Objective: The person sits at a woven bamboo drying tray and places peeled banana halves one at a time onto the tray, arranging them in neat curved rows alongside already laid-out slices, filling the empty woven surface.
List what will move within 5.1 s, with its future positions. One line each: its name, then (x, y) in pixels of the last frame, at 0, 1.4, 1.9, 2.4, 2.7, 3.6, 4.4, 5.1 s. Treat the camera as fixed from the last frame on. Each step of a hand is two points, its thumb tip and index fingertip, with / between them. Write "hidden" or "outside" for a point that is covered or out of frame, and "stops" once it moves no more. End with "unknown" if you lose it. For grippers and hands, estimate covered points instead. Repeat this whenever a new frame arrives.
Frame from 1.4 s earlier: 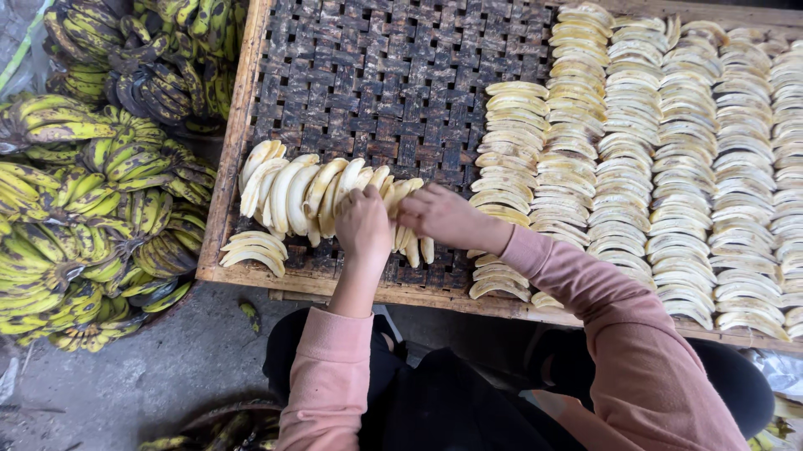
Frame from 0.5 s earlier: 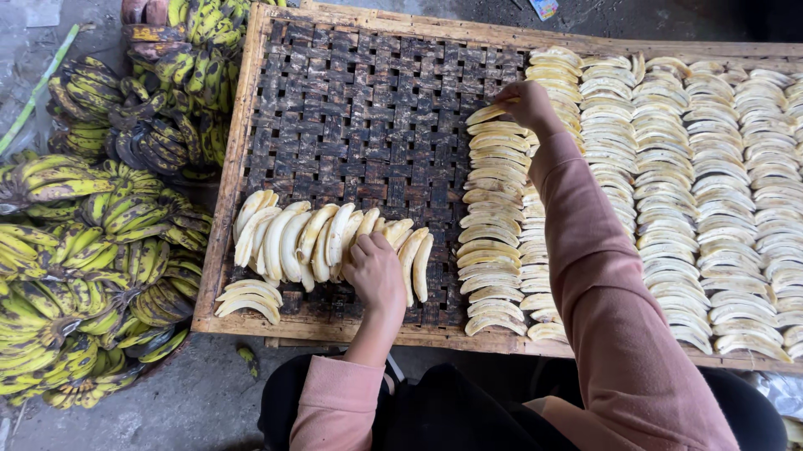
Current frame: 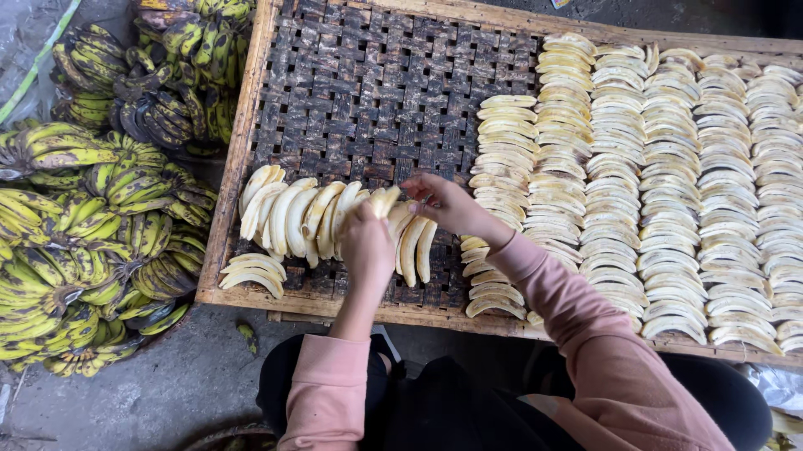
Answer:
peeled banana half: (385, 200) (507, 91) (507, 91) (507, 91) (507, 91) (507, 91) hidden hidden
peeled banana half: hidden (388, 202) (495, 76) (511, 80) (511, 80) (511, 80) hidden hidden
peeled banana half: hidden hidden (392, 234) (389, 235) (391, 228) (408, 155) (503, 73) (503, 73)
peeled banana half: hidden hidden hidden hidden hidden (371, 200) (364, 213) (489, 61)
left hand: (383, 217)/(367, 204) (359, 187)/(372, 170) (358, 183)/(343, 169) (328, 188)/(316, 178) (356, 181)/(345, 172) (346, 192)/(330, 175) (335, 198)/(336, 178) (317, 199)/(300, 184)
right hand: (408, 209)/(403, 188) (404, 187)/(391, 175) (485, 58)/(478, 51) (399, 242)/(387, 207) (399, 238)/(392, 209) (421, 142)/(411, 139) (504, 75)/(485, 53) (485, 41)/(480, 37)

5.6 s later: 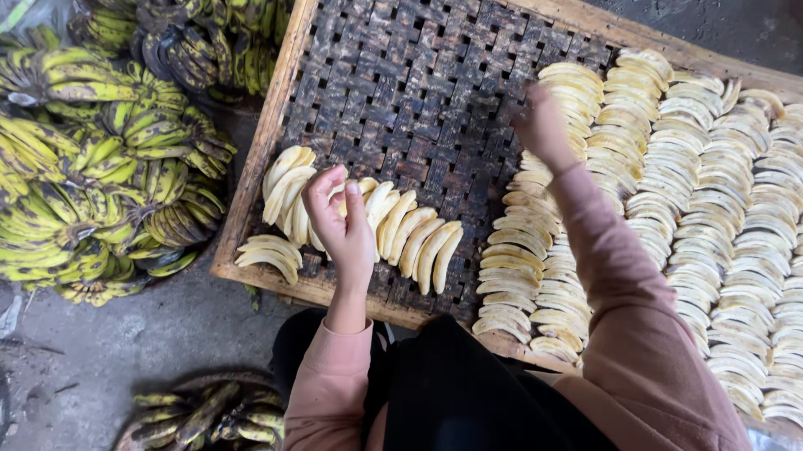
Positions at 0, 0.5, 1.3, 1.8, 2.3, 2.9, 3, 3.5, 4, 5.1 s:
peeled banana half: (444, 257) (447, 262) (438, 254) (434, 175) (563, 38) (578, 55) (578, 55) (578, 55) (578, 55) hidden
peeled banana half: hidden hidden (377, 196) (422, 193) (394, 193) (396, 196) (397, 197) (401, 199) (570, 39) (570, 48)
peeled banana half: hidden hidden hidden (410, 209) (435, 219) (437, 224) (439, 224) (429, 247) (417, 206) (549, 26)
left hand: (354, 186)/(340, 171) (429, 221)/(419, 197) (384, 184)/(385, 172) (417, 198)/(411, 181) (416, 207)/(406, 185) (421, 211)/(408, 189) (418, 212)/(409, 191) (417, 207)/(405, 196) (403, 203)/(407, 184) (403, 208)/(403, 191)
right hand: (503, 107)/(515, 71) (453, 263)/(465, 223) (453, 257)/(442, 241) (437, 191)/(433, 185) (546, 27)/(545, 14) (532, 66)/(582, 37) (534, 58)/(586, 35) (422, 218)/(424, 212) (569, 16)/(567, 7) (552, 9)/outside

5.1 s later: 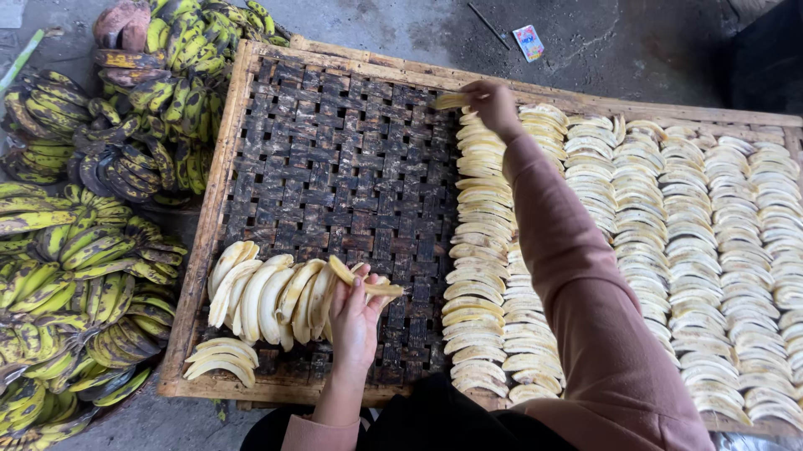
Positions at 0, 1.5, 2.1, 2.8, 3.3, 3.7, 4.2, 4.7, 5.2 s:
peeled banana half: (366, 283) (407, 394) stops
peeled banana half: hidden (375, 288) (375, 288) (379, 286) (406, 294) (392, 337) (407, 352) stops
peeled banana half: hidden hidden hidden hidden (389, 322) (345, 299) (396, 323) (403, 329) (411, 331)
peeled banana half: hidden hidden hidden hidden hidden hidden (361, 273) (361, 273) (366, 295)
left hand: (357, 280)/(356, 263) (398, 344)/(394, 336) (397, 343)/(384, 338) (358, 291)/(330, 270) (393, 304)/(393, 287) (363, 285)/(357, 272) (404, 302)/(405, 293) (384, 340)/(370, 333) (345, 293)/(334, 280)
right hand: (453, 88)/(447, 81) (427, 362)/(425, 345) (414, 337)/(402, 315) (380, 300)/(390, 284) (409, 306)/(407, 289) (403, 333)/(399, 323) (424, 311)/(413, 298) (417, 310)/(415, 297) (374, 300)/(365, 280)

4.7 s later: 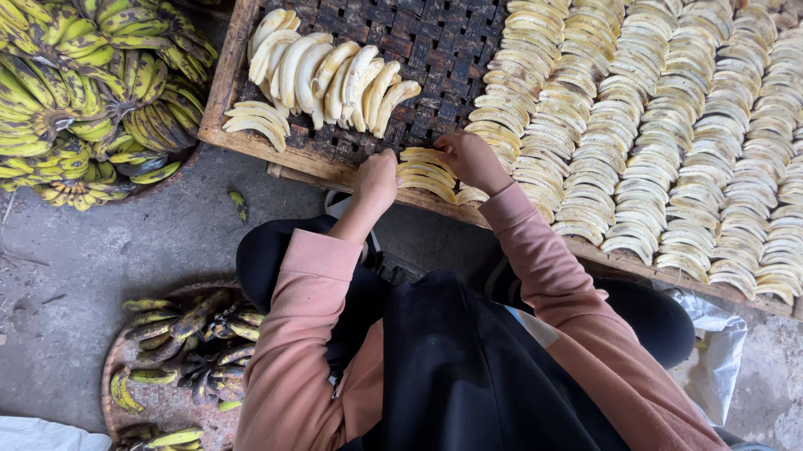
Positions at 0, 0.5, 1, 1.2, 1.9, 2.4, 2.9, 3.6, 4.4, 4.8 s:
peeled banana half: (393, 103) (393, 127) (403, 111) (404, 107) (433, 143) (433, 143) (433, 143) hidden hidden hidden
peeled banana half: hidden hidden (420, 132) (408, 137) (435, 114) (436, 128) stops
peeled banana half: hidden hidden hidden hidden (380, 84) (380, 84) (380, 84) (390, 88) (432, 99) (424, 115)
handful of peeled banana halves: hidden hidden hidden hidden (351, 82) (351, 82) (358, 64) (365, 69) (360, 40) (351, 45)
left hand: (401, 177)/(390, 168) (377, 108)/(369, 92) (401, 113)/(393, 107) (392, 108)/(391, 110) (434, 117)/(423, 86) (415, 121)/(422, 111) (361, 64)/(334, 31) (373, 83)/(347, 45) (347, 18)/(354, 11) (340, 29)/(347, 23)
right hand: (438, 155)/(438, 143) (399, 135)/(394, 113) (413, 127)/(405, 107) (416, 110)/(410, 103) (437, 128)/(423, 99) (450, 132)/(447, 118) (403, 98)/(402, 77) (381, 68)/(377, 73) (430, 108)/(427, 105) (431, 129)/(430, 111)

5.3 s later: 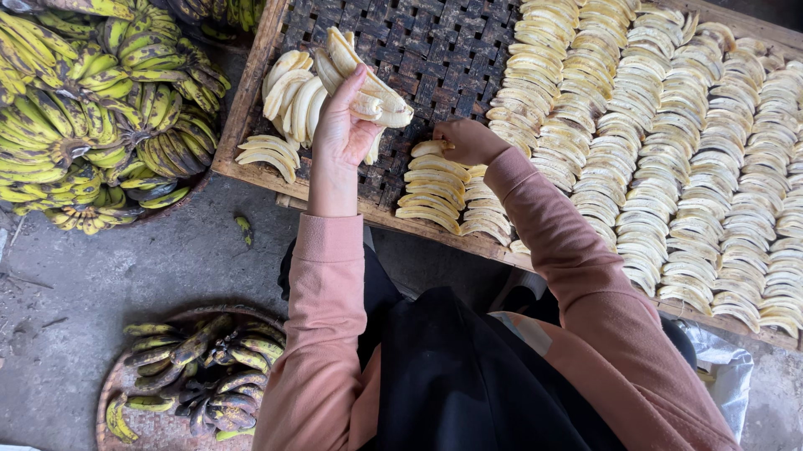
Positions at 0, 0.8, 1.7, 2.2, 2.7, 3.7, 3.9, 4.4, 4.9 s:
handful of peeled banana halves: (366, 85) (363, 87) (403, 96) (417, 100) (411, 103) (407, 97) (413, 107) (374, 98) (400, 87)
peeled banana half: hidden (426, 119) (442, 143) (442, 143) (442, 143) hidden hidden hidden hidden
peeled banana half: hidden hidden hidden (431, 80) (434, 100) (451, 130) stops
peeled banana half: hidden hidden hidden hidden hidden (415, 95) (430, 113) (432, 107) (453, 119)
left hand: (357, 73)/(366, 67) (353, 74)/(359, 67) (394, 85)/(397, 67) (423, 80)/(421, 71) (421, 82)/(417, 68) (404, 72)/(414, 68) (425, 89)/(427, 83) (377, 67)/(371, 66) (398, 71)/(397, 56)
right hand: (440, 154)/(433, 137) (426, 132)/(423, 120) (453, 106)/(444, 96) (434, 93)/(431, 83) (435, 95)/(428, 78) (447, 80)/(433, 71) (432, 84)/(425, 67) (439, 84)/(434, 76) (458, 104)/(455, 96)

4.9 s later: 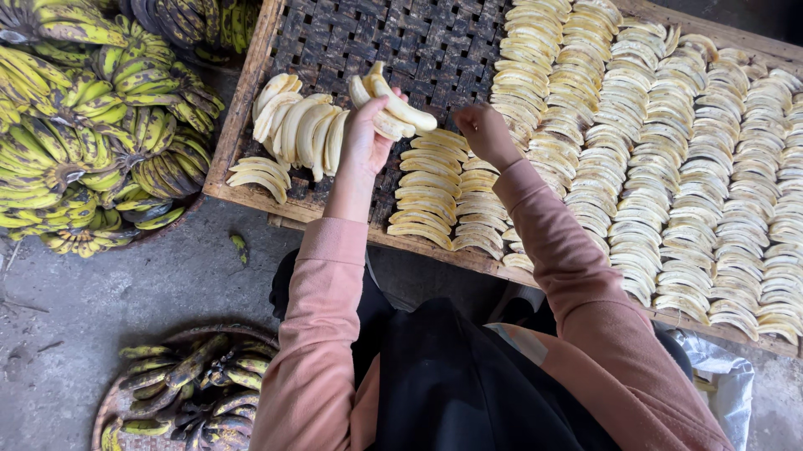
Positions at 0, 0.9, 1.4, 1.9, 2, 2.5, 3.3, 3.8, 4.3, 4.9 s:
handful of peeled banana halves: (389, 106) (377, 110) (386, 115) (383, 114) (378, 110) (389, 114) (397, 127) (364, 112) (385, 115) (397, 131)
peeled banana half: hidden hidden (404, 116) (429, 97) (428, 107) (441, 110) stops
peeled banana half: hidden hidden hidden hidden hidden hidden (410, 90) (448, 92) (454, 99) (454, 99)
peeled banana half: hidden hidden hidden hidden hidden hidden hidden hidden (365, 98) (437, 77)
left hand: (387, 91)/(386, 76) (383, 88)/(379, 81) (393, 97)/(390, 90) (395, 98)/(390, 85) (390, 95)/(385, 82) (400, 103)/(392, 89) (412, 107)/(412, 99) (371, 89)/(357, 83) (387, 89)/(379, 85) (384, 100)/(395, 103)
right hand: (448, 120)/(445, 113) (423, 106)/(420, 98) (420, 118)/(410, 88) (415, 112)/(414, 102) (423, 110)/(418, 98) (448, 114)/(450, 104) (410, 104)/(404, 90) (449, 82)/(445, 72) (450, 86)/(449, 75) (438, 73)/(433, 67)

